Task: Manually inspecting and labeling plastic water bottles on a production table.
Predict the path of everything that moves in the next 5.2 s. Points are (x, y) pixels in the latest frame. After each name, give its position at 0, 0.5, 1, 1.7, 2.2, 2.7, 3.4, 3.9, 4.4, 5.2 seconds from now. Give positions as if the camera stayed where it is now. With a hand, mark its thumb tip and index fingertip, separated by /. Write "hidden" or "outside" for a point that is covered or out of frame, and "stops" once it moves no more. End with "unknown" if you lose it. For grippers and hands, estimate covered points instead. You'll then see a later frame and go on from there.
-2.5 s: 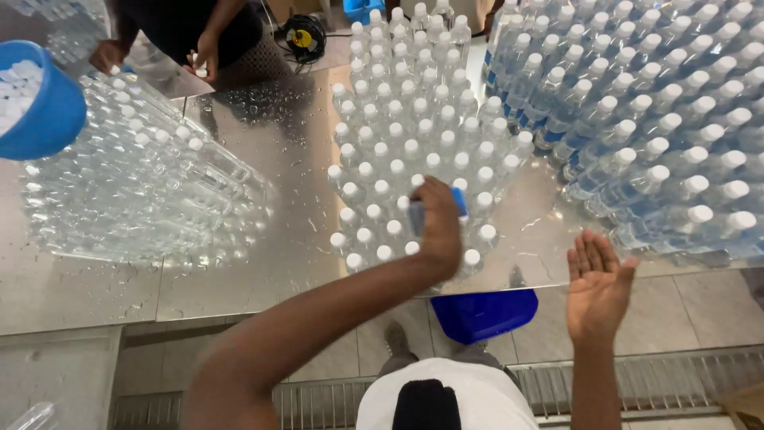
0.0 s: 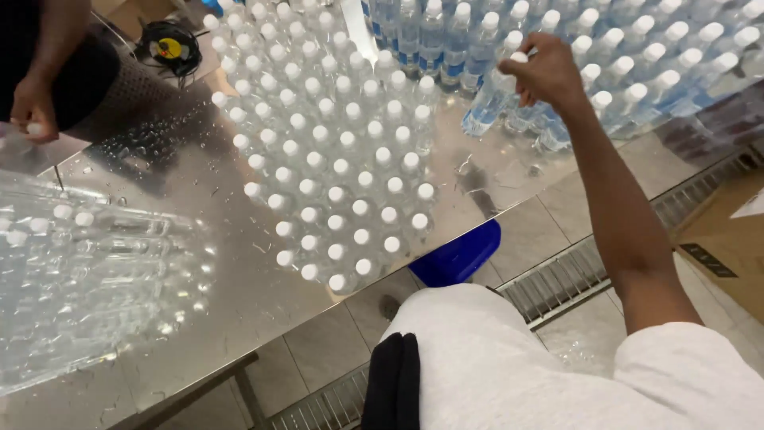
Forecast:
stack of blue and white sleeve labels: hidden (373, 383) outside (387, 327) (395, 336) (384, 296) (414, 272) (442, 258) (446, 249) (426, 263)
white-capped water bottle with blue label: (493, 98) (518, 89) hidden hidden hidden hidden hidden hidden hidden hidden
white-capped clear water bottle: (424, 98) (424, 98) (424, 98) (424, 98) (421, 96) (455, 157) (455, 164) stops
right hand: (498, 63)/(515, 60) (512, 68)/(531, 63) unknown

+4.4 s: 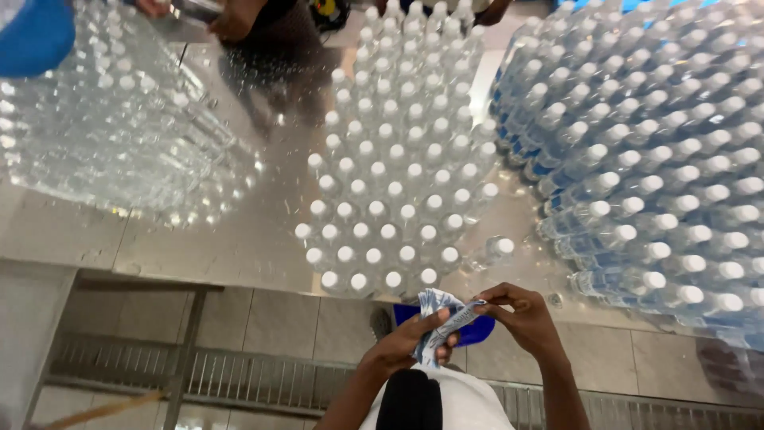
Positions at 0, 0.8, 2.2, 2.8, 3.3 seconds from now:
stack of blue and white sleeve labels: (439, 322) (415, 322) (396, 318) (398, 318) (406, 323)
white-capped clear water bottle: (491, 252) (491, 252) (491, 255) (493, 254) (554, 260)
left hand: (446, 313)/(463, 328) (423, 310)/(443, 311) (405, 304)/(424, 305) (405, 303)/(426, 305) (414, 308)/(434, 312)
right hand: (480, 310)/(480, 302) (516, 252)/(514, 244) (472, 267)/(493, 253) (472, 263)/(523, 240) (542, 261)/(576, 241)

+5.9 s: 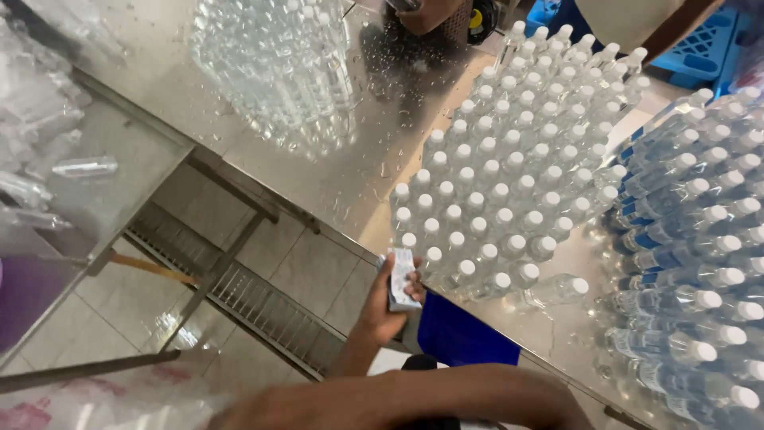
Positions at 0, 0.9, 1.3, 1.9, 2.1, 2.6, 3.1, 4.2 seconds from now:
stack of blue and white sleeve labels: (401, 278) (426, 287) (491, 310) (507, 331) (489, 318) (473, 304) (464, 309) (469, 317)
white-capped clear water bottle: (554, 291) (554, 291) (554, 291) (554, 291) (554, 291) (566, 293) (551, 297) (573, 290)
left hand: (391, 251)/(420, 254) (427, 268)/(456, 275) (504, 291)/(522, 316) (528, 327)/(534, 349) (510, 312)/(520, 331) (491, 296)/(501, 314) (480, 301)/(489, 318) (484, 310)/(493, 327)
right hand: outside/(238, 412) (455, 386)/(428, 387) (534, 333)/(549, 307) (576, 330)/(591, 322) (598, 299)/(608, 292) (561, 307)/(599, 293) (523, 299)/(572, 296) (559, 398)/(568, 397)

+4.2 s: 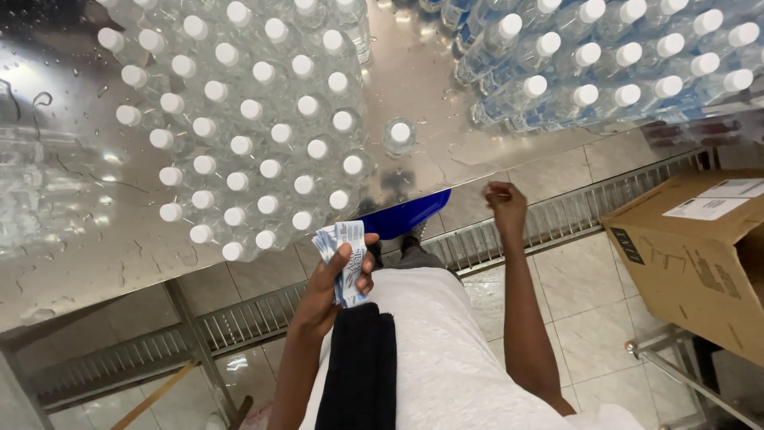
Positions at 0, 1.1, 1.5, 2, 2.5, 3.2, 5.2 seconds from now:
stack of blue and white sleeve labels: (344, 259) (352, 258) (359, 262) (357, 260) (351, 260) (327, 260) hidden
white-capped clear water bottle: (399, 137) (569, 152) (653, 126) (656, 116) (652, 117) hidden hidden
white-capped clear water bottle: (355, 170) (355, 170) (355, 170) (355, 170) (355, 170) (357, 161) (413, 156)
left hand: (345, 246)/(374, 236) (354, 250)/(384, 237) (366, 249)/(392, 240) (363, 248)/(389, 237) (359, 250)/(383, 238) (329, 253)/(359, 233) unknown
right hand: (485, 191)/(491, 182) (555, 151)/(599, 137) (635, 119)/(690, 111) (614, 126)/(693, 116) (601, 127)/(637, 128) (366, 181)/(362, 139) (462, 127)/(469, 109)

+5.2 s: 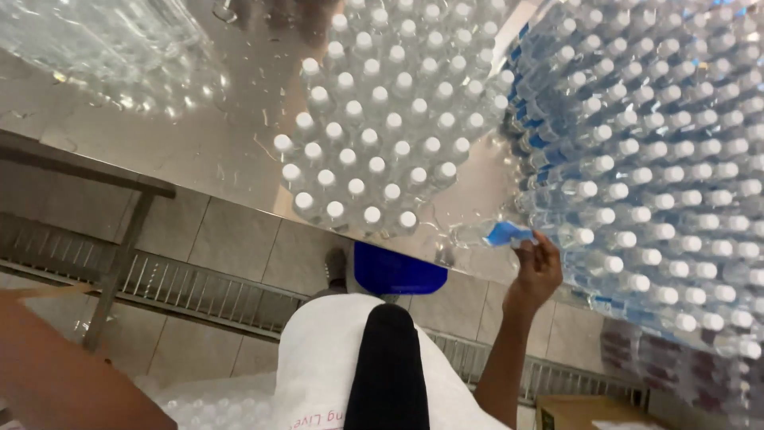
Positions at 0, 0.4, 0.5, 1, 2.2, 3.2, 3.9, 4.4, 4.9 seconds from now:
stack of blue and white sleeve labels: hidden (63, 234) (163, 226) (353, 264) (353, 262) (326, 295) (398, 261) (419, 291) (414, 287)
white-capped clear water bottle: (477, 234) (477, 234) (483, 243) (484, 246) (540, 296) hidden hidden hidden hidden
white-capped clear water bottle: (439, 178) (439, 178) (439, 178) (439, 178) (439, 178) (446, 200) (476, 249) stops
right hand: (526, 242)/(538, 233) (509, 249)/(512, 237) (506, 251)/(510, 237) (472, 255)/(511, 241) (523, 287)/(557, 304) (429, 210)/(455, 193) (463, 294)/(483, 276) (443, 291)/(452, 279) (501, 256)/(513, 250)

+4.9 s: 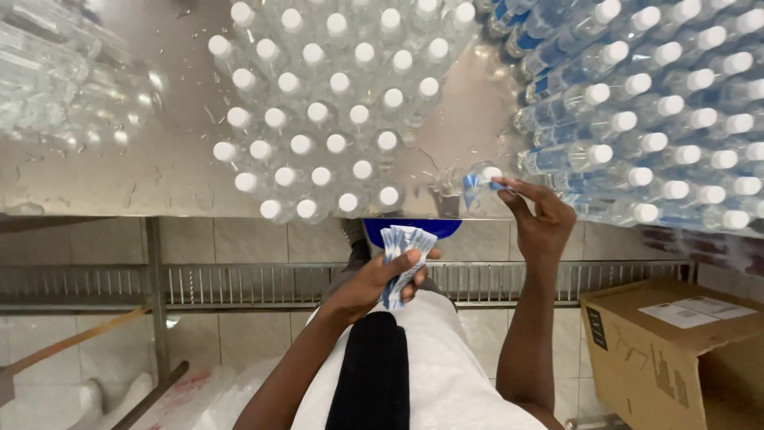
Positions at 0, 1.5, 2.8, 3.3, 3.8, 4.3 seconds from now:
stack of blue and white sleeve labels: (403, 260) (399, 253) (416, 251) (324, 245) (222, 288) (227, 236)
white-capped clear water bottle: (477, 184) (477, 184) (572, 192) (581, 198) (581, 198) hidden
white-capped clear water bottle: (423, 98) (423, 98) (423, 98) (423, 98) (427, 110) (431, 145)
left hand: (418, 253)/(437, 260) (412, 244)/(426, 248) (432, 240)/(445, 237) (310, 241)/(344, 212) (191, 276)/(225, 248) (211, 215)/(256, 205)
right hand: (494, 194)/(506, 185) (460, 195)/(496, 175) (541, 190)/(603, 182) (544, 190)/(623, 203) (422, 126)/(451, 86) (423, 153)/(459, 123)

